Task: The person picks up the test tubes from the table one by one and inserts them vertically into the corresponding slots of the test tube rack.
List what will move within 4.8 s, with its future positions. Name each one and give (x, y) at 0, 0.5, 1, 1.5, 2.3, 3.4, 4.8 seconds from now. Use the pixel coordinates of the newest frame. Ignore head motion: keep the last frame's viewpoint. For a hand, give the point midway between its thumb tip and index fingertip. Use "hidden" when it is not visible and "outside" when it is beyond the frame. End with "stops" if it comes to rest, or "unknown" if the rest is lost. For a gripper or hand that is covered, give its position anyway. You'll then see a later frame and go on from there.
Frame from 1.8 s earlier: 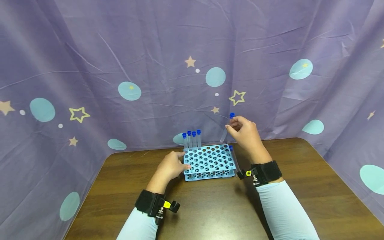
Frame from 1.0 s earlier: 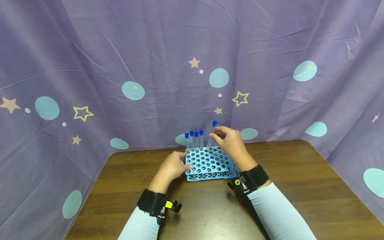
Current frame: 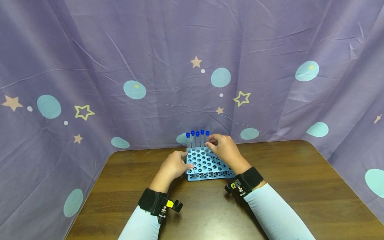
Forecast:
right hand: (202, 142) (202, 143) (202, 144) (206, 143) (223, 133) (235, 145) (234, 156)

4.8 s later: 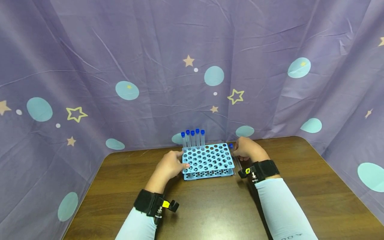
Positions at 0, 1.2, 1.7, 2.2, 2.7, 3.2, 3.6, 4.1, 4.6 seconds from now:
clear test tube with blue cap: (236, 159) (239, 157) (239, 148) (238, 142) (236, 133) (234, 128) (234, 125) (234, 123) (229, 121)
right hand: (230, 155) (233, 155) (234, 145) (233, 137) (231, 129) (230, 124) (231, 122) (231, 119) (226, 119)

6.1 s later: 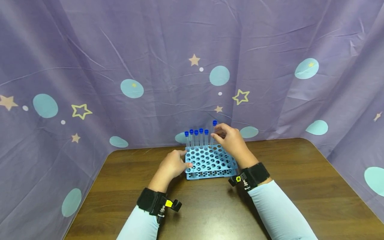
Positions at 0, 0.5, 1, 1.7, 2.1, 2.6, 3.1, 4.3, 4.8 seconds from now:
right hand: (208, 133) (205, 138) (206, 139) (206, 141) (210, 141) (224, 138) (231, 149) (232, 155) (232, 154)

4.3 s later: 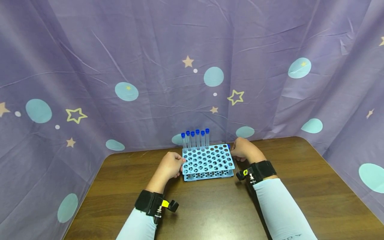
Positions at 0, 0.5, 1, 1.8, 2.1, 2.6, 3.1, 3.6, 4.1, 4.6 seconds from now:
clear test tube with blue cap: (234, 159) (234, 159) (236, 158) (234, 148) (234, 143) (233, 137) (233, 132) (233, 130) stops
right hand: (229, 155) (229, 155) (230, 154) (230, 143) (229, 139) (229, 133) (229, 128) (229, 126) stops

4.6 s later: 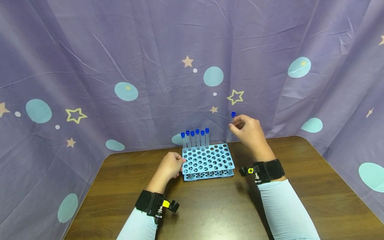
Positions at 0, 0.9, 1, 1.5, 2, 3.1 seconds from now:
clear test tube with blue cap: (230, 128) (217, 133) (215, 134) (213, 138) (212, 141) (212, 142)
right hand: (227, 124) (213, 130) (212, 132) (209, 137) (208, 141) (208, 142)

